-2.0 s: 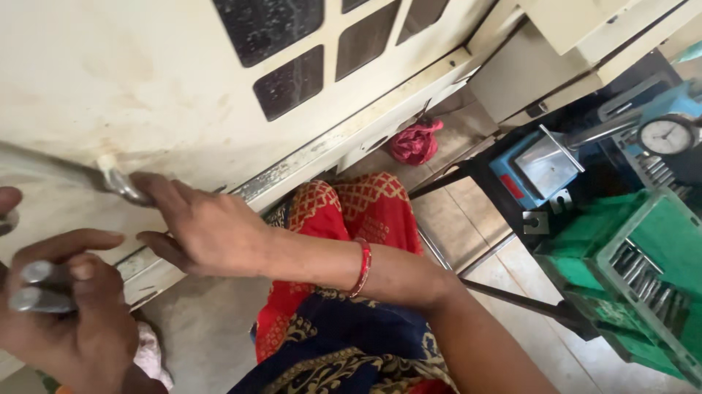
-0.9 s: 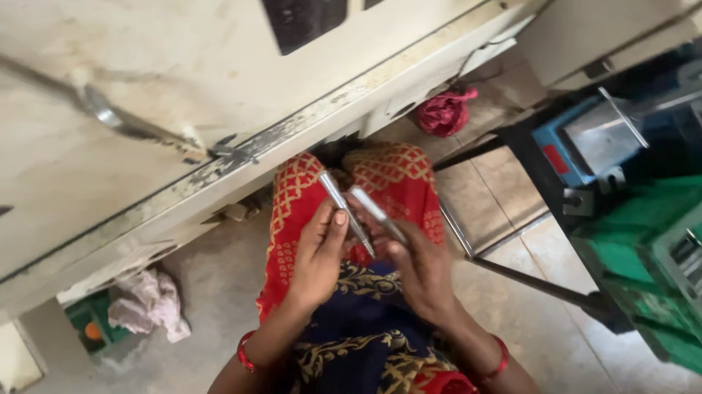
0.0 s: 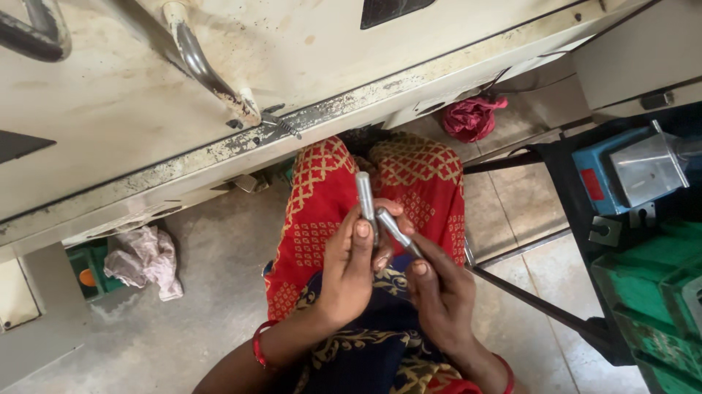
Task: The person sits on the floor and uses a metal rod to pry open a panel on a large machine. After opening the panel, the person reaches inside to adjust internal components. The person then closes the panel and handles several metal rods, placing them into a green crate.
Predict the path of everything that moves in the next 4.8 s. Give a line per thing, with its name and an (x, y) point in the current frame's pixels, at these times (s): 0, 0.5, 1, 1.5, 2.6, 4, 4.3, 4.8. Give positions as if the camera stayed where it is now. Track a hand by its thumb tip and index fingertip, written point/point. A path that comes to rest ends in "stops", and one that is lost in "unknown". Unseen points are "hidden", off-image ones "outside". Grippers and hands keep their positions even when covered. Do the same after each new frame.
steel rod: (367, 208) (368, 213) (358, 215) (365, 219) (372, 209) (395, 253) (398, 257) (396, 259)
steel rod: (399, 233) (395, 229) (425, 197) (396, 226) (358, 226) (347, 245) stops
left hand: (362, 221)/(397, 209) (365, 226)/(398, 210) (355, 223)/(387, 234) (398, 245)/(392, 226) (348, 216)/(384, 198) (325, 210)/(376, 210) (325, 211)/(379, 216) (324, 212)/(376, 215)
right hand: (418, 260)/(412, 229) (419, 254)/(404, 234) (438, 234)/(421, 230) (415, 253)/(400, 240) (384, 254)/(386, 222) (418, 277)/(409, 248) (413, 278)/(407, 250) (414, 281)/(408, 256)

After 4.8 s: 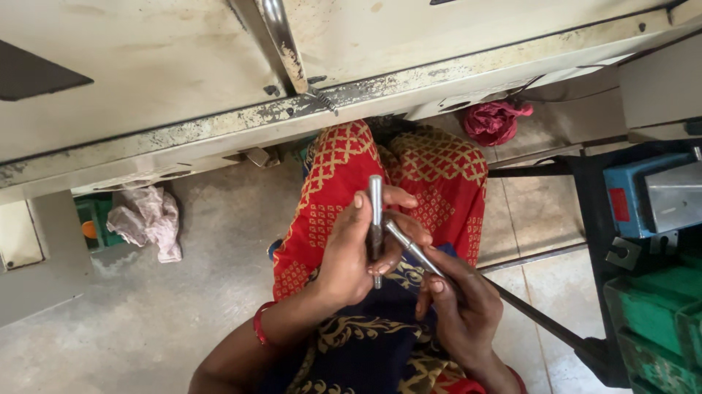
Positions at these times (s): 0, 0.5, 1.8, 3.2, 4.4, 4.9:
steel rod: (418, 252) (415, 253) (452, 241) (677, 214) (698, 214) outside
steel rod: (376, 231) (374, 229) (384, 231) (371, 215) stops
left hand: (354, 193)/(407, 204) (352, 196)/(404, 208) (397, 216)/(415, 211) (379, 199)/(390, 189) (376, 203)/(386, 193) (376, 205)/(388, 194)
right hand: (434, 276)/(431, 250) (428, 271)/(425, 247) (455, 255)/(477, 233) (642, 207)/(659, 209) (654, 206)/(665, 211) (662, 206)/(669, 212)

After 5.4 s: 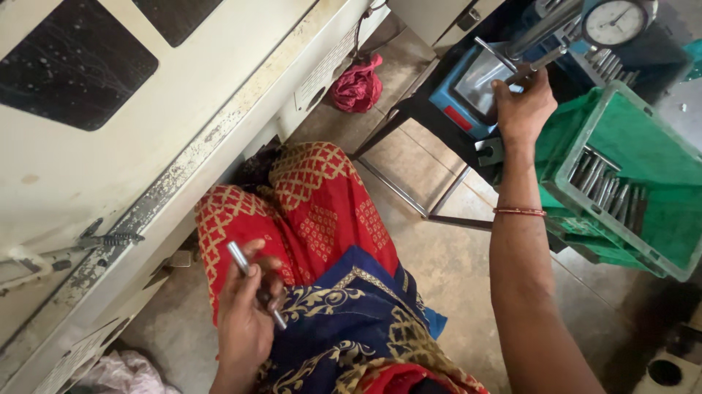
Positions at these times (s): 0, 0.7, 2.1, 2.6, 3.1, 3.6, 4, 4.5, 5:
steel rod: (533, 67) (291, 251) (274, 269) (276, 270) (276, 270) (276, 270) (274, 270) (272, 271) (267, 271)
steel rod: (257, 286) (301, 249) (522, 87) (541, 71) (544, 67) (542, 67) (533, 74) (468, 126) (474, 118)
left hand: (255, 269)/(259, 244) (288, 237)/(297, 218) (266, 252)/(276, 241) (268, 252)/(276, 242) (268, 252)/(277, 242) (268, 251)/(277, 242) (267, 253)/(275, 243) (265, 252)/(273, 242) (258, 253)/(267, 243)
right hand: (499, 83)/(517, 74) (316, 267)/(310, 245) (490, 101)/(501, 98) (506, 90)/(514, 87) (511, 85)/(519, 81) (508, 84)/(516, 82) (496, 92)/(503, 88) (478, 128)/(481, 124) (471, 114)/(476, 111)

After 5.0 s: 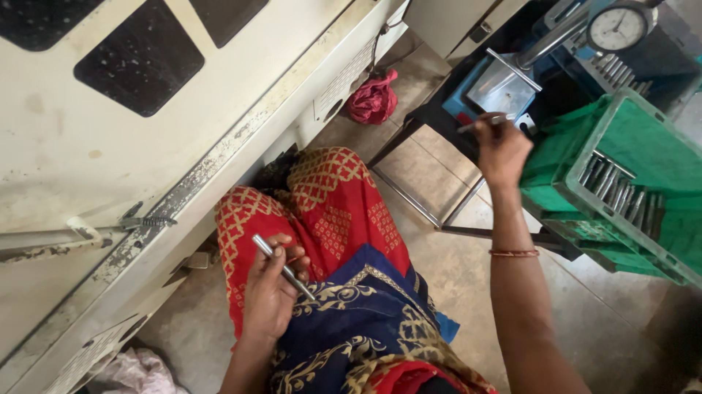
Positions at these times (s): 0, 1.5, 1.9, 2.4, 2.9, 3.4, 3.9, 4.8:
steel rod: (284, 268) (289, 265) (289, 266) (290, 265) (307, 258) (320, 261) (433, 206) (414, 216)
steel rod: (486, 123) (552, 76) (553, 72) (553, 73) (470, 156) (329, 258) (437, 209) (420, 214)
small notched metal gauge plate: (506, 155) (506, 155) (506, 155) (506, 155) (506, 155) (506, 155) (506, 155) (335, 253)
left hand: (276, 250)/(284, 242) (282, 248)/(291, 240) (283, 247)/(292, 240) (284, 247)/(292, 239) (295, 237)/(312, 220) (316, 242)/(328, 231) (362, 251)/(372, 231) (332, 239)/(351, 230)
right hand: (482, 119)/(487, 116) (520, 91)/(530, 89) (520, 89)/(531, 87) (521, 88)/(531, 87) (446, 151)/(443, 141) (340, 244)/(335, 215) (419, 203)/(428, 192) (401, 228)/(395, 214)

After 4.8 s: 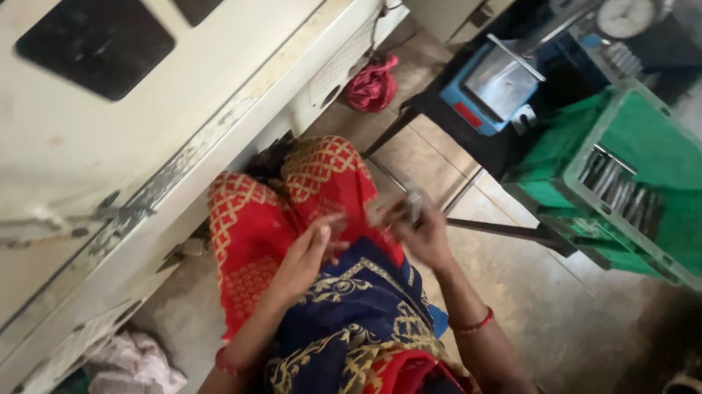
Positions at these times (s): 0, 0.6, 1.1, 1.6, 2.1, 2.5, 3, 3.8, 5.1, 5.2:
steel rod: (409, 210) (296, 254) (282, 269) (273, 280) (273, 279) (270, 274) (268, 279) (262, 280) (277, 257) (282, 248)
steel rod: (416, 208) (311, 244) (303, 252) (290, 263) (294, 259) (278, 268) (289, 259) (288, 259) (289, 250) (296, 241)
small notched metal gauge plate: (328, 243) (308, 254) (314, 259) (298, 252) (306, 259) (296, 259) (301, 266) (299, 270) (299, 260) (283, 254)
left hand: (325, 228)/(344, 221) (277, 240)/(296, 238) (273, 246)/(293, 249) (261, 247)/(283, 248) (261, 255)/(285, 256) (253, 250)/(277, 248) (261, 257)/(281, 255) (256, 252)/(277, 254) (260, 255)/(284, 256) (248, 252)/(276, 253)
right hand: (395, 221)/(390, 207) (319, 265)/(310, 244) (300, 274)/(298, 259) (292, 289)/(290, 267) (286, 290)/(284, 265) (286, 288)/(275, 266) (288, 282)/(285, 269) (284, 284)/(275, 262) (289, 268)/(284, 257) (293, 262)/(289, 251)

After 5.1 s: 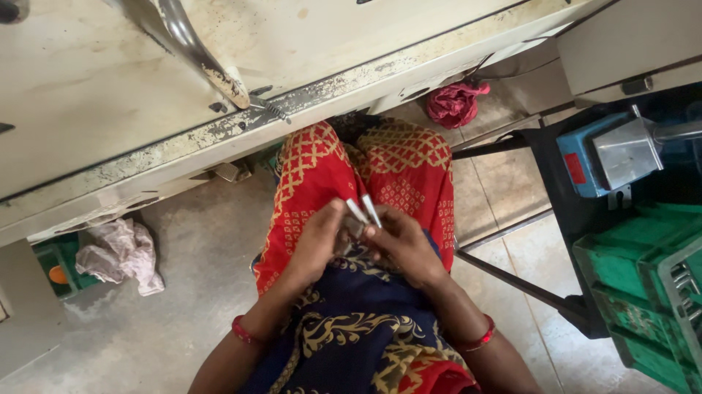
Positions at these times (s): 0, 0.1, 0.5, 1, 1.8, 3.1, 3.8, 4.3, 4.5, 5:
steel rod: (359, 214) (365, 209) (346, 228) (409, 232) (543, 224) (435, 209) outside outside hidden hidden
steel rod: (372, 212) (380, 208) (372, 218) (422, 237) (549, 230) (446, 214) outside outside hidden hidden
small notched metal gauge plate: (348, 230) (336, 219) (348, 232) (360, 220) (368, 235) (412, 250) (419, 245) (388, 245) (383, 244) (396, 247)
left hand: (339, 206)/(355, 217) (328, 200)/(349, 211) (342, 205)/(359, 222) (350, 199)/(361, 211) (364, 210)/(371, 226) (422, 237)/(429, 203) (424, 224)/(433, 209) (391, 224)/(396, 210) (385, 222)/(390, 210) (396, 223)/(402, 212)
right hand: (367, 229)/(363, 217) (372, 225)/(368, 214) (361, 238)/(361, 226) (381, 235)/(393, 225) (551, 218)/(549, 211) (429, 216)/(421, 205) outside outside (699, 185)/outside (689, 186)/outside

